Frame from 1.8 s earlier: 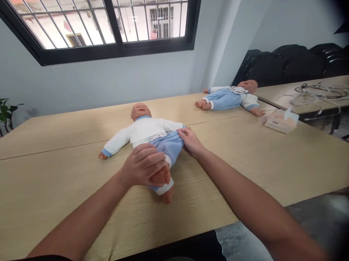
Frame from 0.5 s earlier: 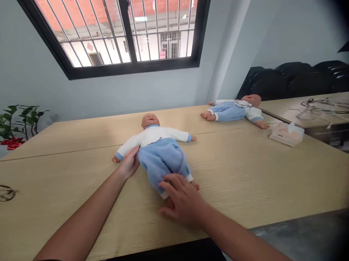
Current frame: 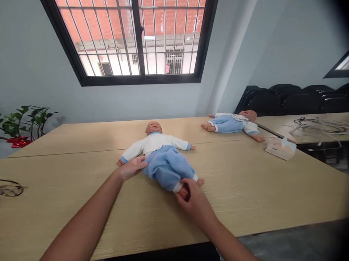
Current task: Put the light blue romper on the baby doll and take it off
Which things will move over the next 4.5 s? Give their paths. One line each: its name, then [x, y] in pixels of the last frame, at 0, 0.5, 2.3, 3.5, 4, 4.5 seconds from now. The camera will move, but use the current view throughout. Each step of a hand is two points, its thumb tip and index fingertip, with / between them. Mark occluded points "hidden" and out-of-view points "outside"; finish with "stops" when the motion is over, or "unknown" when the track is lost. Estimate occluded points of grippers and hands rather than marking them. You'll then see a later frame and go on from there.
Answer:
baby doll in white shirt: [161, 154] [163, 153] [149, 164] [150, 168] [158, 167] [163, 167]
light blue romper: [166, 164] [169, 162] [148, 176] [147, 179] [157, 178] [164, 181]
left hand: [148, 161]/[151, 159] [155, 170]/[153, 166] [162, 225]/[167, 217] [144, 256]/[140, 254] [184, 260]/[181, 259] [146, 165]/[147, 166]
right hand: [179, 192]/[181, 183] [185, 180]/[187, 176] [164, 175]/[162, 172] [174, 160]/[173, 161] [177, 162]/[180, 153] unknown

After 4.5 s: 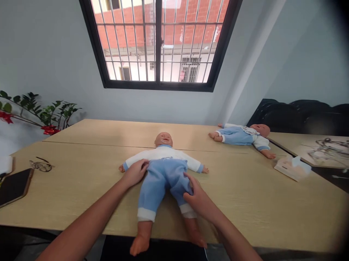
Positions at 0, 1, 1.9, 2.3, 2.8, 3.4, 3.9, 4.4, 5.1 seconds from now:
baby doll in white shirt: [165, 167] [170, 172] stops
light blue romper: [165, 180] [177, 188] [176, 185] [174, 186] [171, 180] [172, 180] [172, 181] [171, 182] [171, 184]
left hand: [150, 163]/[151, 164] [160, 177]/[159, 175] [157, 166]/[158, 163] [152, 167]/[153, 164] [156, 165]/[156, 164] [157, 166]/[157, 163] [156, 168]/[154, 168] [155, 163]/[153, 164] [156, 166]/[156, 164]

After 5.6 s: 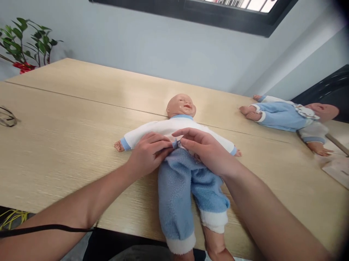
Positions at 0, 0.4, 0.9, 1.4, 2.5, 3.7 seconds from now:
baby doll in white shirt: [183, 158] [183, 158] [183, 158] [183, 158] [181, 158] [185, 166]
light blue romper: [186, 180] [185, 179] [186, 180] [186, 180] [186, 177] [176, 188]
left hand: [171, 148]/[175, 147] [164, 139]/[168, 142] [162, 144]/[166, 137] [162, 140]/[164, 140] [156, 141]/[153, 142] [152, 136]/[151, 135]
right hand: [179, 137]/[173, 136] [180, 137]/[174, 135] [184, 135]/[177, 134] [182, 138]/[176, 140] [149, 134]/[142, 135] [184, 136]/[164, 139]

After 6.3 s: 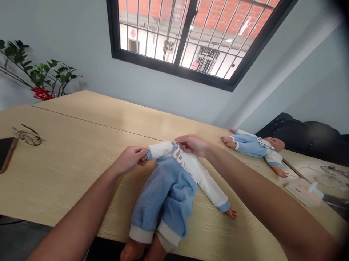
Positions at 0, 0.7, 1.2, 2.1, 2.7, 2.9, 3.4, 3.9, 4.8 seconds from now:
left hand: [151, 148]/[146, 157] [151, 148]/[149, 154] [149, 151]/[144, 162] [168, 142]/[167, 143] [166, 143]/[164, 145] [166, 144]/[164, 146] [164, 148]/[163, 147] [163, 154]/[158, 151] [163, 173]/[152, 176]

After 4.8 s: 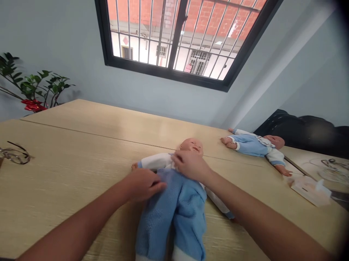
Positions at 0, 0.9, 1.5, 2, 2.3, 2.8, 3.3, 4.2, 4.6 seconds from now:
baby doll in white shirt: [177, 184] [183, 189] [183, 189] [183, 189] [183, 189] [178, 187] [186, 189] [186, 189] [187, 191]
light blue romper: [173, 203] [177, 213] [182, 208] [182, 207] [183, 207] [182, 205] [181, 208] [185, 208] [191, 212]
left hand: [163, 185]/[152, 189] [193, 196]/[193, 188] [191, 175]/[197, 175] [195, 179]/[199, 175] [194, 174]/[197, 171] [189, 168]/[194, 167] [191, 169]/[195, 170] [202, 181]/[202, 173] [205, 186]/[202, 178]
right hand: [173, 156]/[177, 163] [200, 193]/[200, 197] [208, 185]/[207, 189] [211, 185]/[210, 190] [210, 184]/[210, 189] [215, 199]/[214, 185] [233, 177]/[244, 160] [211, 168]/[202, 170] [213, 168]/[206, 172]

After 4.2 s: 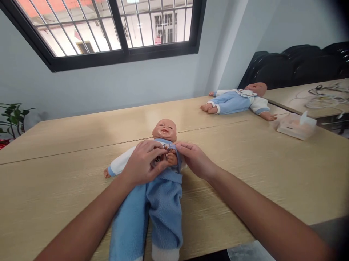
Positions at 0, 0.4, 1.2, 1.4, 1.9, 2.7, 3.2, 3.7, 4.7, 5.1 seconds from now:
baby doll in white shirt: [156, 175] [159, 177] [162, 179] [161, 177] [160, 177] [163, 175] [164, 173] [172, 163] [169, 164] [168, 168]
light blue romper: [152, 197] [156, 200] [156, 202] [155, 199] [154, 197] [157, 195] [161, 194] [174, 186] [171, 177] [170, 183]
left hand: [168, 162]/[169, 153] [176, 165]/[170, 159] [164, 167]/[153, 157] [151, 147]/[142, 143] [150, 149]/[140, 141] [164, 156]/[151, 149] [174, 159]/[160, 154] [206, 170]/[204, 158] outside/[205, 256] outside
right hand: [174, 145]/[170, 150] [176, 144]/[174, 151] [185, 141]/[173, 143] [188, 140]/[173, 139] [185, 142]/[177, 144] [181, 144]/[186, 148] [185, 154]/[187, 156] [204, 138]/[198, 151] [208, 227]/[204, 231] [205, 254]/[199, 252]

